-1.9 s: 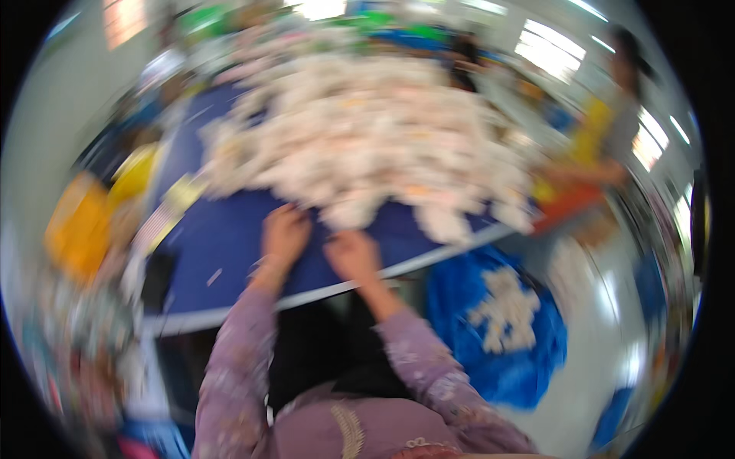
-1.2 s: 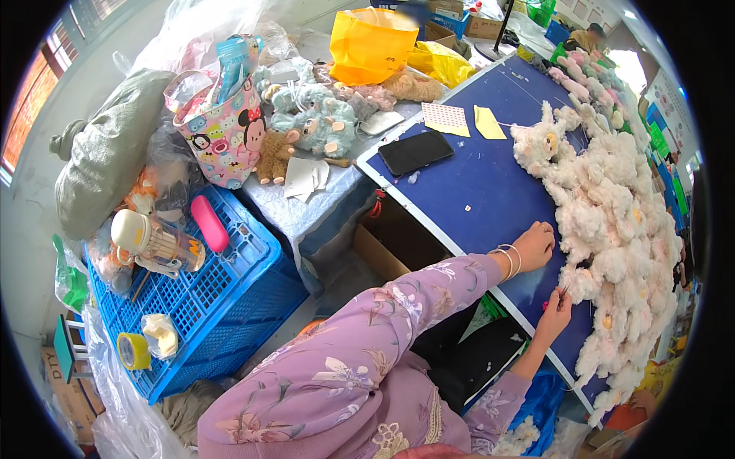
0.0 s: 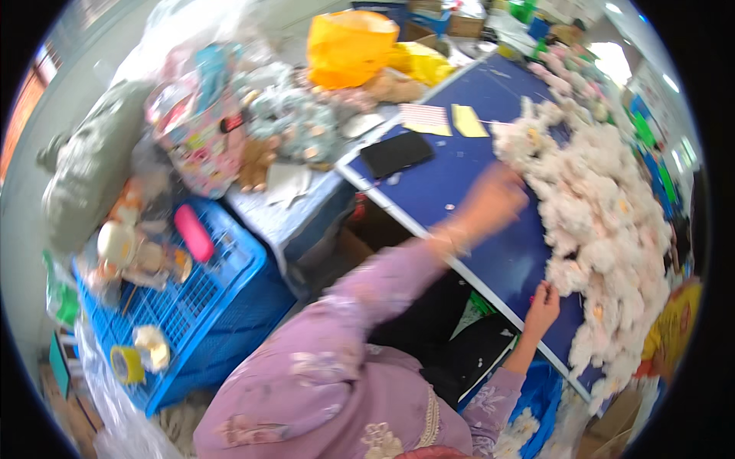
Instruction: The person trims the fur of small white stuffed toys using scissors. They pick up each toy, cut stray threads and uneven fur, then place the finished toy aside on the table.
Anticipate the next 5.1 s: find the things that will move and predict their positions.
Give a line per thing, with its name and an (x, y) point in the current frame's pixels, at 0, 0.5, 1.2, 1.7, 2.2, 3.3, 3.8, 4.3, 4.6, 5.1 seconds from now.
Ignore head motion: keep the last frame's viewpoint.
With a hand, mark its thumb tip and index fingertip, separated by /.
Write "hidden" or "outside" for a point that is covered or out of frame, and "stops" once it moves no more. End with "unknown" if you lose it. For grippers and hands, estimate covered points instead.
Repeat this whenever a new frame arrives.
small thread scissors with pink cord: (547, 295) (529, 272) (526, 270) (523, 269) (525, 268) (529, 270) (544, 295) (545, 288) (540, 298) (547, 304)
left hand: (518, 194)/(520, 189) (398, 180)/(399, 173) (385, 180)/(385, 171) (382, 179)/(380, 167) (391, 175)/(389, 161) (303, 113)/(300, 102) (411, 184)/(414, 174) (452, 225)/(454, 219) (333, 116)/(344, 103) (540, 247)/(543, 248)
right hand: (542, 285)/(542, 283) (525, 271)/(528, 270) (521, 273)/(523, 271) (519, 270)/(521, 269) (522, 270)/(524, 269) (525, 273)/(528, 270) (536, 286)/(533, 281) (538, 281)/(535, 276) (536, 290)/(535, 284) (550, 293)/(540, 288)

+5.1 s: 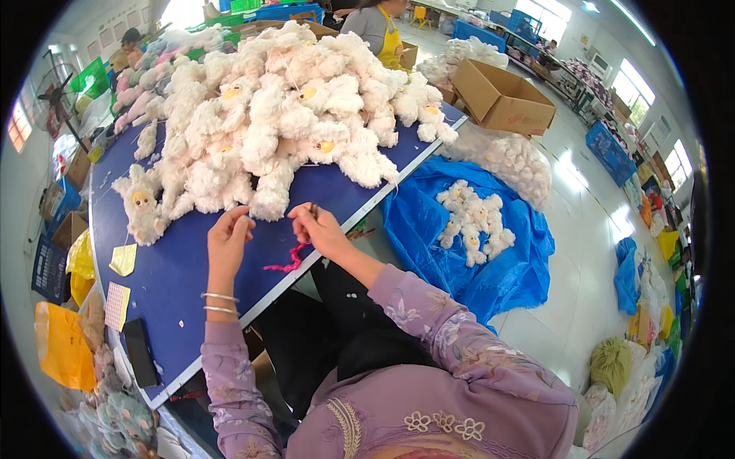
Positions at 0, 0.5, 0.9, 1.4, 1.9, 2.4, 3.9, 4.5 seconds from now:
small thread scissors with pink cord: (312, 213) (275, 194) (285, 201) hidden hidden hidden hidden hidden
white plush bunny doll: (271, 192) (256, 196) (271, 201) (269, 210) (263, 216) (263, 216) (264, 217) (302, 188)
left hand: (244, 218)/(249, 210) (257, 226)/(242, 205) (266, 232)/(260, 216) (264, 238)/(257, 230) (257, 239)/(252, 232) (258, 239)/(251, 234) (248, 235)/(240, 226) (236, 354)/(247, 344)
right hand: (299, 210)/(292, 219) (258, 198)/(279, 178) (265, 216)/(281, 191) (274, 230)/(274, 202) (272, 233)/(273, 204) (272, 233)/(272, 205) (274, 232)/(272, 204) (319, 186)/(308, 184)

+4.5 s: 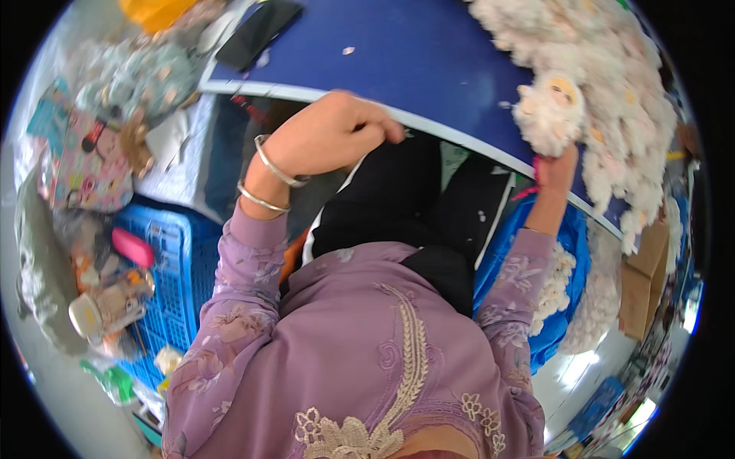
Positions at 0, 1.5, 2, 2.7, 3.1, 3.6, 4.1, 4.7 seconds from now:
small thread scissors with pink cord: hidden (535, 150) (552, 154) (575, 161) (596, 145) (648, 179) (618, 138) (596, 122)
white plush bunny doll: (551, 112) (504, 115) (500, 129) (540, 101) (543, 116) (537, 129) (541, 130) (546, 127)
left hand: (371, 131)/(388, 137) (531, 89)/(537, 87) (523, 60)/(527, 55) (533, 137)/(550, 101) (534, 141)/(547, 115) (524, 153)/(540, 128) (526, 141)/(544, 116) (530, 149)/(547, 110)
right hand: (563, 131)/(554, 116) (510, 153)/(518, 124) (497, 163)/(497, 135) (550, 141)/(555, 132) (571, 107)/(578, 106) (643, 150)/(639, 136) (597, 116)/(594, 121) (584, 109)/(591, 104)

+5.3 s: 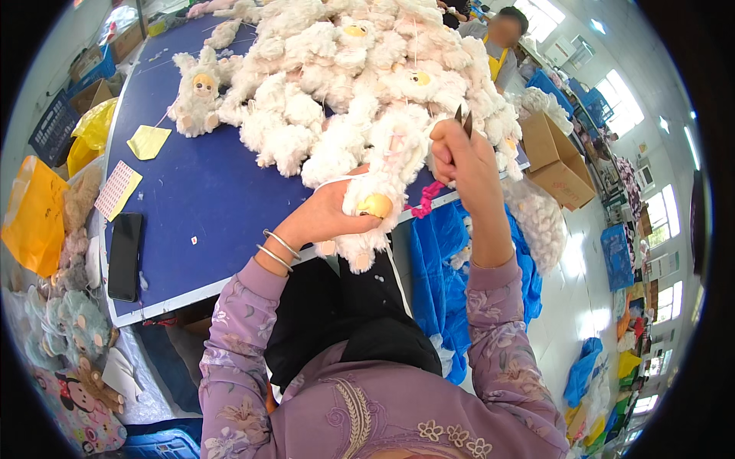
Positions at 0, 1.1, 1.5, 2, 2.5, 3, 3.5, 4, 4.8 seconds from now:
small thread scissors with pink cord: (463, 124) (403, 161) (405, 161) (404, 141) (396, 180) (415, 266) (456, 258) (556, 253) (428, 164)
white plush bunny doll: (377, 193) (378, 203) (377, 204) (377, 205) (271, 177) (220, 162) (323, 121) (391, 121) (355, 138)
left hand: (376, 223)/(379, 195) (379, 230)/(385, 192) (380, 230)/(385, 193) (379, 232)/(386, 192) (221, 181)/(294, 122) (202, 113)/(240, 59) (308, 70)/(356, 36) (340, 85)/(406, 45) (373, 172)/(360, 124)
right hand: (444, 124)/(432, 141) (402, 171)/(427, 170) (406, 173)/(428, 168) (404, 157)/(420, 156) (382, 181)/(372, 197) (337, 267)/(346, 237) (450, 249)/(454, 218) (507, 234)/(515, 201) (396, 156)/(396, 150)

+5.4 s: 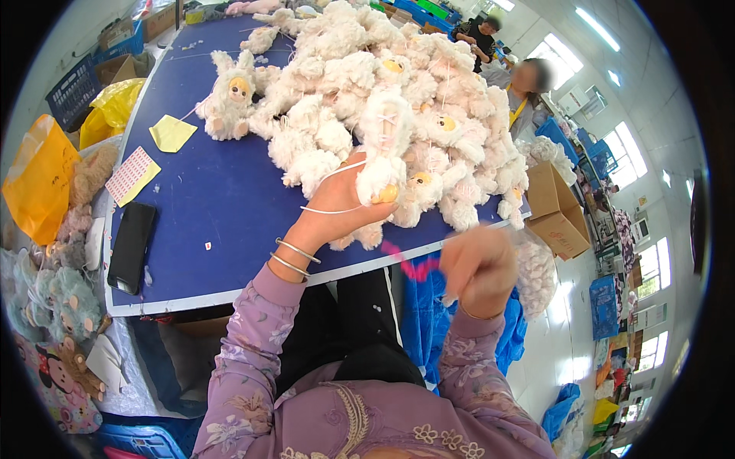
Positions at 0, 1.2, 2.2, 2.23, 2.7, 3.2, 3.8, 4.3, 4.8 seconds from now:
small thread scissors with pink cord: (480, 266) (449, 226) (427, 217) (428, 215) (435, 227) (447, 250) (480, 206) (467, 219) (432, 226)
white plush bunny doll: (420, 187) (420, 187) (409, 196) (408, 195) (405, 214) (411, 224) (416, 238) (410, 205) (403, 199)
left hand: (392, 209)/(386, 167) (383, 201)/(389, 184) (407, 228)/(407, 212) (405, 228)/(406, 213) (411, 240)/(410, 231) (419, 237)/(418, 210) (416, 264)/(428, 239) (415, 216)/(415, 194) (390, 170)/(403, 175)
right hand: (446, 276)/(459, 278) (433, 222)/(433, 219) (421, 208)/(405, 210) (420, 209)/(406, 210) (418, 225)/(418, 225) (425, 248)/(428, 244) (461, 201)/(455, 202) (467, 202)/(449, 201) (407, 233)/(407, 221)

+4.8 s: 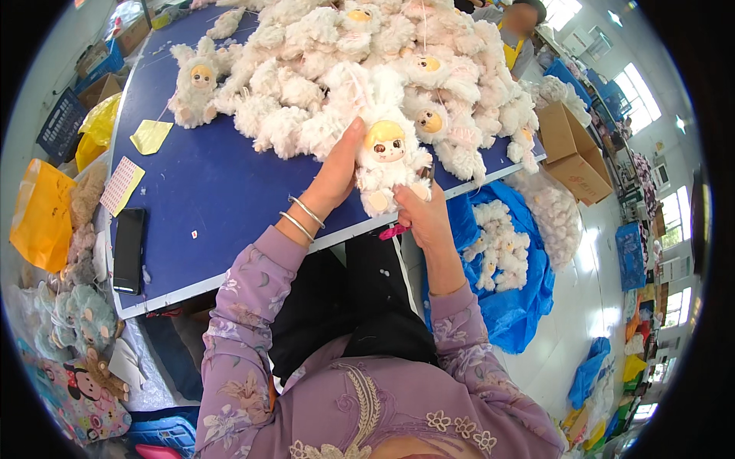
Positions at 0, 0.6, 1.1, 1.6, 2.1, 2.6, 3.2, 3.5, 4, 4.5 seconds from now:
small thread scissors with pink cord: (426, 176) (427, 183) (453, 184) (484, 197) (522, 217) (572, 280) (571, 273) (582, 277) (424, 165) (408, 163)
white plush bunny doll: (387, 149) (383, 169) (410, 148) (467, 139) hidden hidden hidden hidden hidden hidden
white plush bunny doll: (324, 124) (324, 124) (324, 124) (324, 124) (347, 123) (372, 117) (383, 126) (377, 124) (360, 135) (371, 139)
left hand: (363, 119)/(384, 123) (360, 126)/(362, 119) (395, 174)/(386, 178) (368, 142)/(369, 134) (339, 160)/(335, 122) (322, 118)/(345, 118) (327, 148)/(362, 138) (343, 147)/(365, 135) (342, 159)/(366, 144) (374, 168)/(379, 146)
right hand: (397, 187)/(398, 173) (406, 203)/(407, 185) (415, 188)/(432, 170) (492, 182)/(485, 173) (482, 209)/(476, 212) (596, 405)/(593, 384) (618, 366)/(614, 352) (621, 337)/(618, 325) (400, 168)/(400, 155) (387, 169)/(399, 161)

